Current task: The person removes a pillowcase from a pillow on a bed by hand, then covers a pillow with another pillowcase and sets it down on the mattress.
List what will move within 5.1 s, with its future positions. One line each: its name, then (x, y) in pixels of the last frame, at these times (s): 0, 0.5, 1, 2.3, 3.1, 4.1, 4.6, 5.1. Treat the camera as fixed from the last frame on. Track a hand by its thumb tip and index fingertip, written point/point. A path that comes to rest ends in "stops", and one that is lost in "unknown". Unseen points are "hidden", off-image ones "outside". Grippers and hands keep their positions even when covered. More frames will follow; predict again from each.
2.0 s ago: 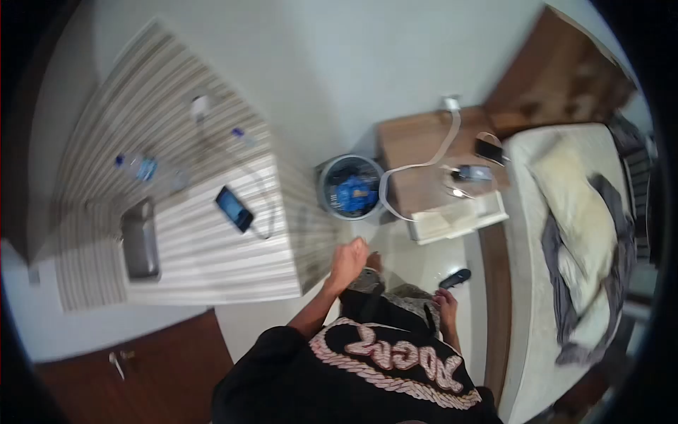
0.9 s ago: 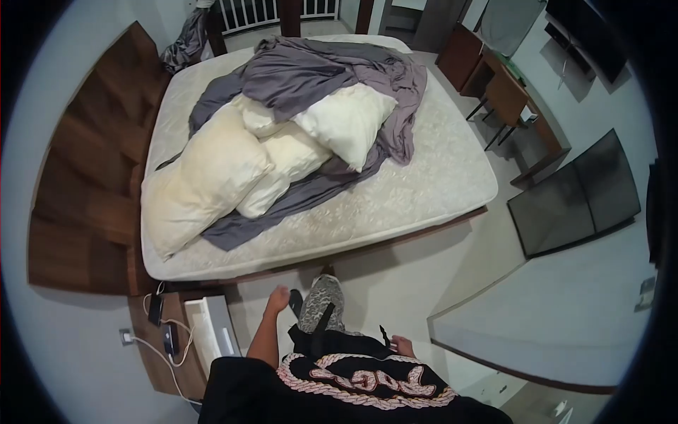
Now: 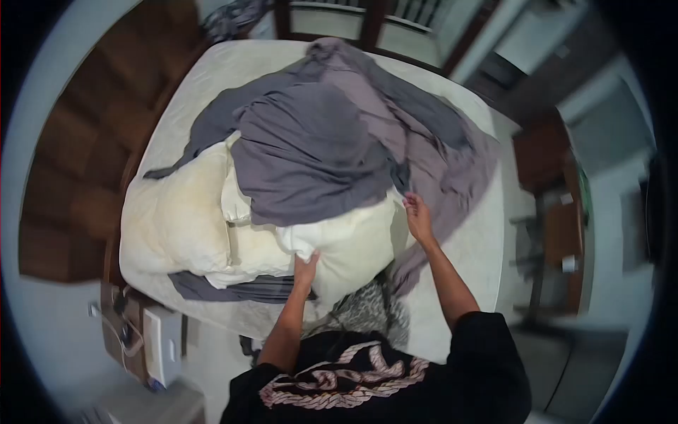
cream pillow: (347, 244) (329, 227) (300, 225) (311, 244) (325, 275) (331, 290) (332, 295) (338, 299)
grey pillowcase: (309, 157) (299, 140) (294, 139) (301, 151) (307, 180) (306, 186) (314, 195) (314, 191)
left hand: (317, 249)/(308, 244) (280, 223)/(280, 221) (258, 173)/(236, 152) (260, 208)/(263, 206) (257, 229)/(258, 209) (284, 258)/(281, 245) (315, 239)/(312, 212) (311, 252)/(307, 255)
right hand: (406, 202)/(406, 194) (368, 174)/(372, 164) (360, 176)/(362, 179) (372, 180)/(368, 189) (372, 201)/(373, 197) (368, 179)/(369, 176) (369, 215)/(371, 218) (374, 202)/(377, 198)

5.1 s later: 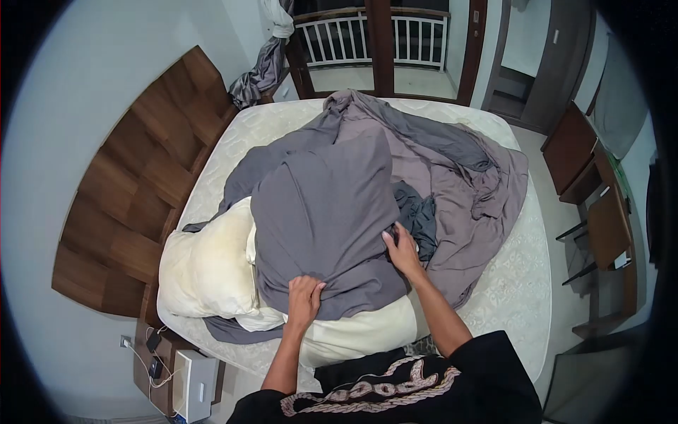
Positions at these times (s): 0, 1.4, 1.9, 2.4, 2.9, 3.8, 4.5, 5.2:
cream pillow: (355, 334) (350, 333) (356, 332) (339, 332) (340, 335) (350, 334) (353, 337) (352, 339)
grey pillowcase: (326, 225) (325, 236) (326, 238) (314, 237) (318, 239) (326, 238) stops
left hand: (324, 285)/(321, 288) (268, 262)/(266, 262) (281, 304)/(281, 305) (282, 287)/(269, 272) (290, 299)/(277, 283) (306, 273)/(294, 252) (307, 297)/(304, 297) (285, 300)/(282, 295)
right hand: (390, 230)/(395, 227) (400, 247)/(402, 254) (404, 245)/(408, 252) (338, 275)/(337, 240) (351, 280)/(347, 274) (368, 246)/(373, 247) (373, 253)/(375, 253) (341, 305)/(351, 257)

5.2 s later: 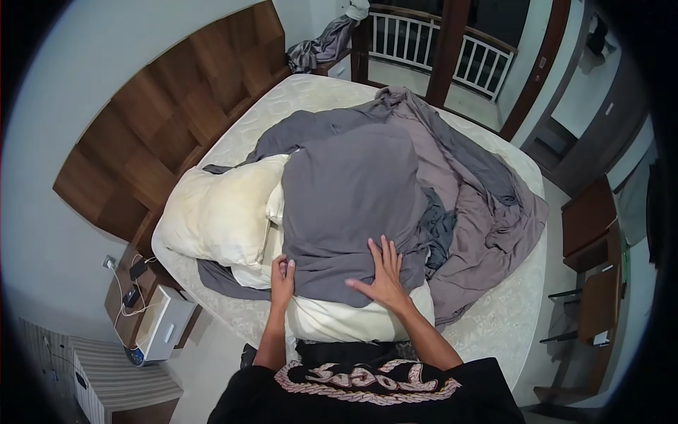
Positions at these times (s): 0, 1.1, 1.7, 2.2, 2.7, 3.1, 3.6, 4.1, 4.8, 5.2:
cream pillow: (347, 320) (309, 247) (336, 262) (347, 291) (358, 306) (353, 311) (357, 309) (358, 314) (354, 317) (360, 318)
grey pillowcase: (354, 214) (344, 180) (349, 176) (355, 196) (358, 204) (348, 201) (357, 201) (359, 201) (360, 208) (364, 207)
left hand: (293, 263)/(290, 257) (396, 280)/(394, 266) (286, 262)/(274, 252) (302, 246)/(279, 218) (336, 262)/(336, 255) (329, 283)/(325, 274) (380, 211)/(376, 204) (356, 264)/(354, 264) (361, 241)/(356, 219) (365, 247)/(363, 244)
right hand: (350, 282)/(375, 239) (411, 245)/(395, 243) (400, 235)/(404, 221) (412, 285)/(417, 273) (429, 255)/(437, 249) (395, 206)/(399, 208) (417, 232)/(415, 240) (421, 201)/(446, 194) (420, 226)/(416, 239) (455, 179)/(452, 182)

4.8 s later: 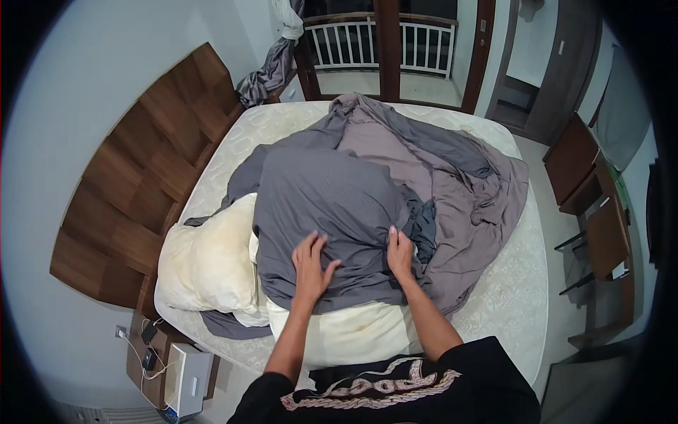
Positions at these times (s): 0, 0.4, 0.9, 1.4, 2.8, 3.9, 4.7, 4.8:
cream pillow: (352, 333) (355, 333) (349, 331) (335, 333) (360, 343) (362, 341) (359, 343) (356, 346)
grey pillowcase: (328, 228) (331, 227) (328, 225) (327, 230) (335, 244) (332, 244) (330, 243) (326, 243)
left hand: (338, 260)/(326, 240) (342, 265)/(339, 262) (319, 260)/(318, 256) (268, 253)/(267, 255) (320, 324)/(314, 316) (360, 310)/(354, 297) (357, 312)/(355, 307) (357, 319)/(355, 315)
right hand: (393, 228)/(394, 241) (413, 174)/(412, 177) (399, 197)/(401, 193) (357, 251)/(366, 229) (442, 393)/(420, 375) outside (434, 351)/(406, 335) (368, 262)/(363, 250)

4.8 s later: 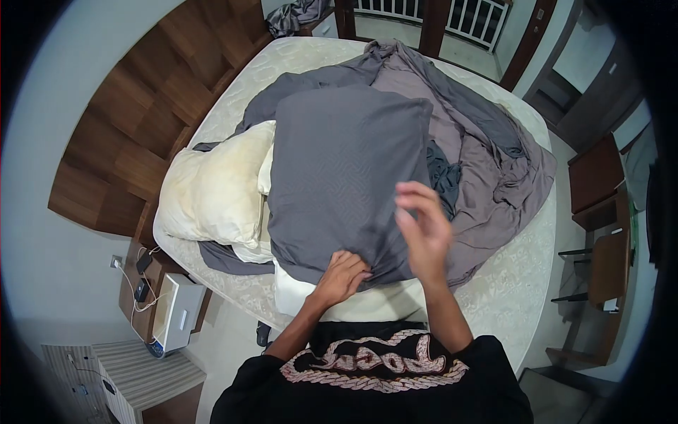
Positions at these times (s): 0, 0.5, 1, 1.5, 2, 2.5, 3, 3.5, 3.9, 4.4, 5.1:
cream pillow: (360, 303) (349, 303) (349, 301) (307, 220) (349, 243) (369, 275) (355, 270) (362, 285) (352, 286) (371, 292) (367, 300)
grey pillowcase: (347, 184) (352, 188) (352, 182) (338, 116) (355, 148) (351, 171) (363, 172) (357, 186) (356, 185) (365, 192) (367, 201)
left hand: (367, 274)/(365, 269) (280, 229)/(271, 222) (279, 205)/(295, 188) (409, 184)/(394, 178) (318, 211)/(310, 187) (327, 267)/(327, 268) (289, 236)/(281, 220) (291, 278)/(285, 256) (292, 250)/(286, 244) (294, 267)/(290, 266) (298, 296)/(294, 286)
right hand: (402, 215)/(398, 200) (386, 238)/(415, 219) (372, 233)/(406, 201) (407, 194)/(377, 190) (399, 232)/(413, 231) (401, 223)/(400, 199) (447, 240)/(450, 229) (457, 266)/(453, 250) (399, 275)/(411, 254) (458, 273)/(455, 262) (472, 291)/(471, 274)

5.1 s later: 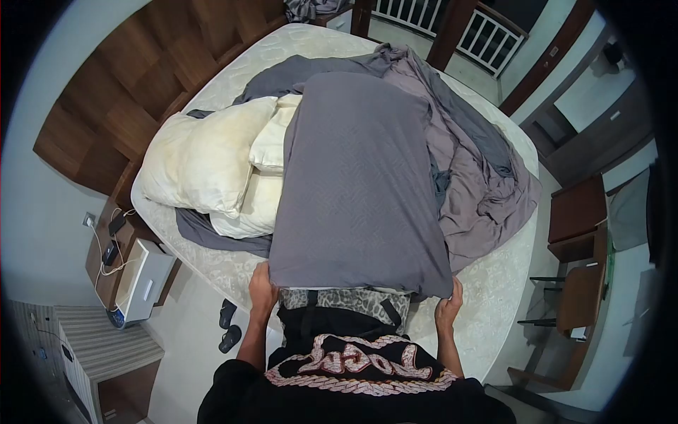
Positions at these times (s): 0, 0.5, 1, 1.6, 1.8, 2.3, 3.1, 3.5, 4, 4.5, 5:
cream pillow: (344, 288) (347, 246) (351, 178) (358, 159) (365, 159) (356, 167) (378, 165) (370, 175) (376, 195) (361, 219) (372, 252)
grey pillowcase: (358, 189) (359, 182) (359, 122) (359, 104) (363, 106) (356, 115) (361, 103) (360, 112) (452, 125) (438, 194) (434, 200)
left hand: (273, 276)/(271, 264) (283, 253)/(286, 241) (244, 180)/(250, 187) (342, 211)/(338, 197) (332, 236)/(336, 227) (344, 256)/(349, 248) (322, 202)/(309, 191) (338, 178)/(335, 168) (482, 176)/(485, 168) (433, 238)/(439, 225) (351, 198)/(346, 200)
right hand: (450, 294)/(450, 277) (380, 294)/(408, 257) (422, 175)/(416, 138) (398, 145)/(395, 111) (398, 145)/(395, 112) (386, 153)/(383, 124) (418, 147)/(426, 130) (408, 168)/(415, 154) (427, 194)/(421, 179) (384, 257)/(372, 258) (390, 272)/(393, 269)

